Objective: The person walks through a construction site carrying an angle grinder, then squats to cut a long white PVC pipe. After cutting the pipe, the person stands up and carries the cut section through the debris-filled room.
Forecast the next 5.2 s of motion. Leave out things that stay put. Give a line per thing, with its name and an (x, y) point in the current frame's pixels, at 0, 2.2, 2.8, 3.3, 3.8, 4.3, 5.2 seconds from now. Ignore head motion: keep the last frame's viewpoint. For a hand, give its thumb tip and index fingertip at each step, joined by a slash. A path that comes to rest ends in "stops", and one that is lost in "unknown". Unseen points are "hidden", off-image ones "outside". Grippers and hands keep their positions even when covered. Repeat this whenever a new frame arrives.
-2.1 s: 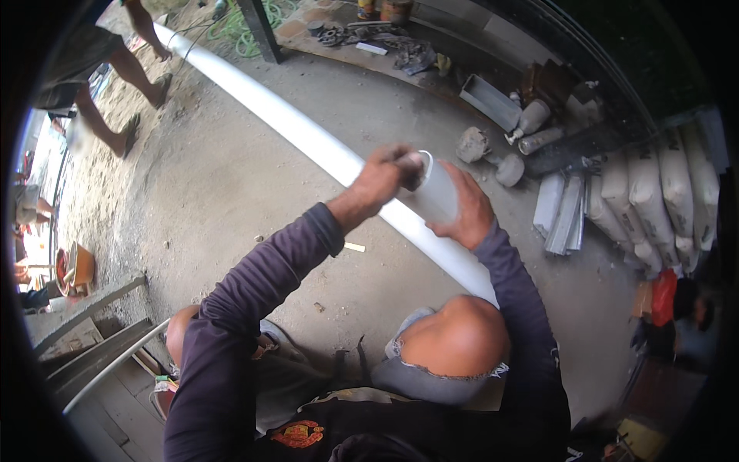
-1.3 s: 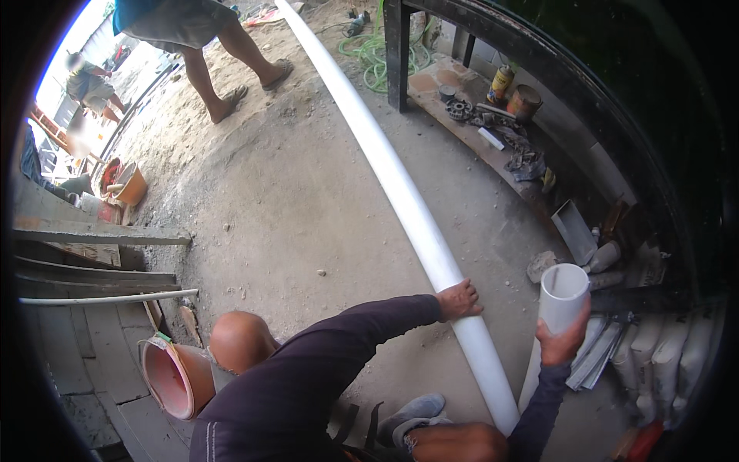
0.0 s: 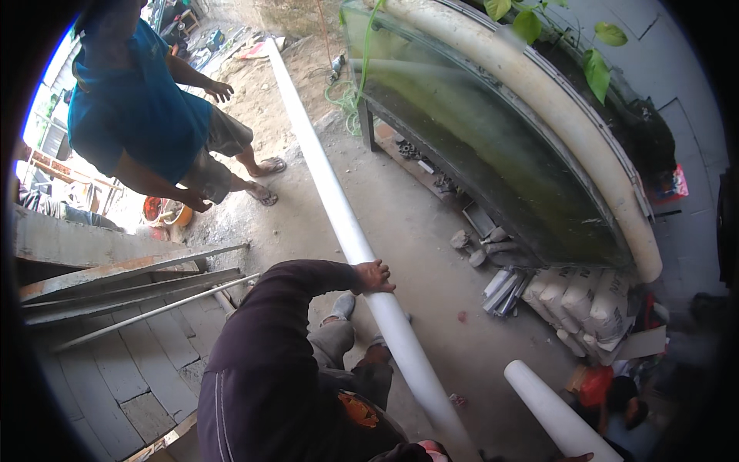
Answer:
long white PVC pipe: (350, 234) (370, 210) (485, 283) (630, 281) (567, 356) hidden hidden
short white PVC pipe section: (562, 420) hidden outside outside outside outside outside
left hand: (361, 288)/(391, 287) (385, 263)/(422, 259) (451, 288)/(523, 276) (554, 256)/(631, 221) (597, 327)/(617, 319) (568, 458)/(584, 451) outside

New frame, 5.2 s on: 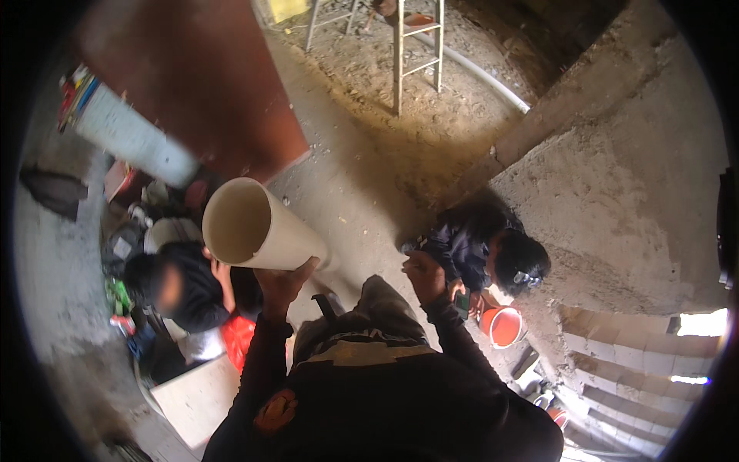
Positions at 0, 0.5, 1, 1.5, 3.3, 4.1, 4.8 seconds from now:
short white PVC pipe section: (275, 234) (307, 60) (403, 5) (453, 4) outside outside outside
left hand: (314, 263)/(291, 240) (332, 81)/(322, 63) (413, 20)/(410, 9) (462, 15)/(459, 11) outside outside outside
right hand: (409, 269)/(409, 257) (426, 132)/(427, 130) (469, 84)/(468, 90) (511, 86)/(506, 90) (507, 27)/(509, 29) (508, 22)/(508, 24) (499, 5)/(499, 6)

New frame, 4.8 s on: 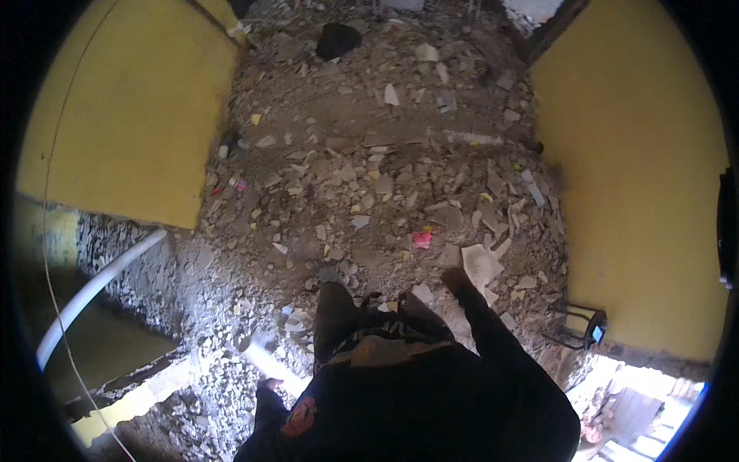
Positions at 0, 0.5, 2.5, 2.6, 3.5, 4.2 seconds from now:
left hand: (274, 363)/(268, 367) (285, 194)/(284, 191) outside outside outside outside
right hand: (440, 281)/(441, 280) (426, 278)/(423, 280) (443, 51)/(445, 56) (446, 37)/(447, 42) (442, 29)/(445, 34) outside

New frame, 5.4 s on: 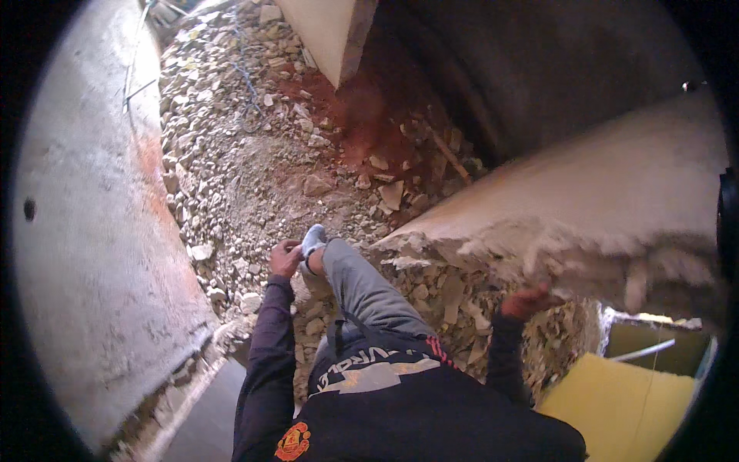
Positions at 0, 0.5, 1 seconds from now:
left hand: (300, 247)/(299, 244) (254, 192)/(249, 191) (292, 104)/(289, 103)
right hand: (539, 284)/(557, 292) (525, 348)/(534, 358) (405, 386)/(425, 390)

